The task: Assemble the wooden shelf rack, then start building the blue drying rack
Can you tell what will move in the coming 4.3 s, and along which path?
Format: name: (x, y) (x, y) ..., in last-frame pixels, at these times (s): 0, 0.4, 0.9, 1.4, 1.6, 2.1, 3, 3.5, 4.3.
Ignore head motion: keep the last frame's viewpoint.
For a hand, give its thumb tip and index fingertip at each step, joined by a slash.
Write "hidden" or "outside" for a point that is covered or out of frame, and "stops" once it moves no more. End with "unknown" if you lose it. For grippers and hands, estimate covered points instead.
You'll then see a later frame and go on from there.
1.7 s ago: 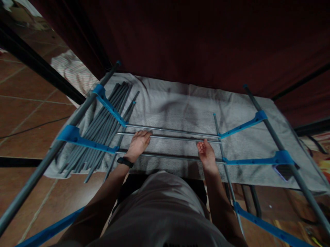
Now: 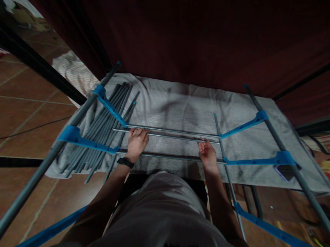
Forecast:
gray metal rod: (167, 136) (175, 138) stops
left hand: (147, 136)/(149, 134) (146, 136)/(148, 134) (146, 137)/(148, 135) (147, 138)/(151, 136) (147, 138)/(151, 136) (148, 139)/(152, 137) (138, 135)/(141, 132) (150, 140)/(155, 137) (151, 139)/(156, 136)
right hand: (206, 141)/(207, 142) (214, 142)/(217, 143) (215, 143)/(217, 145) (213, 143)/(216, 144) (213, 144)/(216, 143) (214, 142)/(216, 145) (217, 145)/(221, 146) (219, 146)/(223, 149) (215, 145)/(217, 145)

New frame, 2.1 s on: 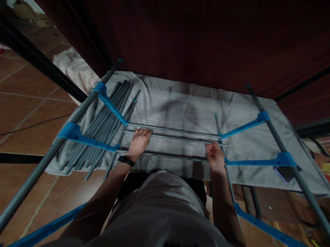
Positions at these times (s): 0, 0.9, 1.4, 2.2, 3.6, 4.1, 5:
gray metal rod: (176, 138) (175, 137) (177, 139) (176, 138) (165, 129) (157, 122) (177, 85)
left hand: (148, 138)/(152, 135) (139, 134)/(141, 131) (151, 138)/(155, 136) (152, 137)/(157, 135) (125, 117)/(102, 105) (139, 112)/(118, 94) (162, 116)/(165, 99)
right hand: (214, 142)/(216, 146) (217, 145)/(221, 146) (219, 147)/(223, 149) (215, 145)/(217, 145) (208, 145)/(210, 143) (202, 143)/(205, 141) (186, 142)/(187, 139)

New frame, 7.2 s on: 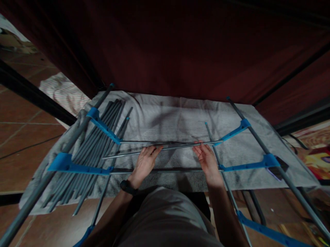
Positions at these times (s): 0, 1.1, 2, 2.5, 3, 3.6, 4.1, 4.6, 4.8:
left hand: (153, 156)/(162, 147) (141, 154)/(145, 151) stops
right hand: (201, 144)/(202, 144) (201, 150)/(202, 150) stops

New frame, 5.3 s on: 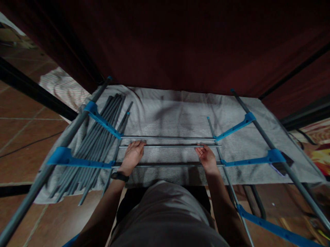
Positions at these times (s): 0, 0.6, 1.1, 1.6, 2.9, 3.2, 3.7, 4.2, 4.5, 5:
left hand: (142, 148)/(146, 145) (142, 148)/(146, 145) (142, 149)/(146, 145) (142, 149)/(146, 145) (142, 149)/(146, 146) (143, 149)/(146, 146) (145, 150)/(148, 146) (149, 151)/(152, 148) (150, 150)/(152, 148) (153, 151)/(156, 149)

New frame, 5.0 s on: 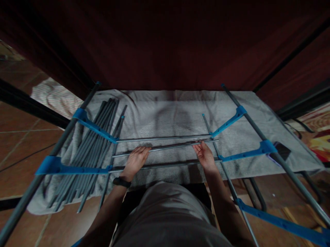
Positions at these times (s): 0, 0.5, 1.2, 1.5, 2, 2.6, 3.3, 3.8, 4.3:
gray metal rod: (167, 147) (166, 147) (167, 145) (165, 144) (164, 144) (164, 142) (162, 139) (161, 138) (159, 135)
left hand: (149, 153)/(152, 151) (149, 153)/(152, 150) (149, 152)/(152, 149) (148, 151)/(151, 148) (147, 150)/(150, 147) (148, 148)/(151, 145) (147, 145)/(150, 141) (146, 142)/(150, 139) (144, 138)/(149, 135)
right hand: (202, 141)/(202, 144) (200, 143)/(201, 143) (202, 139)/(203, 142) (199, 138)/(202, 141) (198, 137)/(201, 139) (199, 134)/(202, 136) (207, 135)/(209, 136) (216, 135)/(222, 128) (215, 136)/(221, 129)

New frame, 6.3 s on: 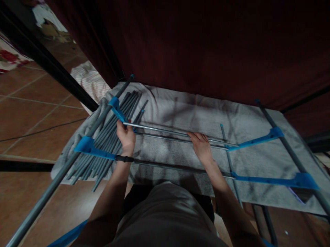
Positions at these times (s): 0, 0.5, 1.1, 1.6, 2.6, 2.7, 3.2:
right hand: (194, 140)/(187, 134) (193, 140)/(186, 134) (192, 141)/(186, 135) (192, 141)/(185, 136) (187, 140)/(185, 137) stops

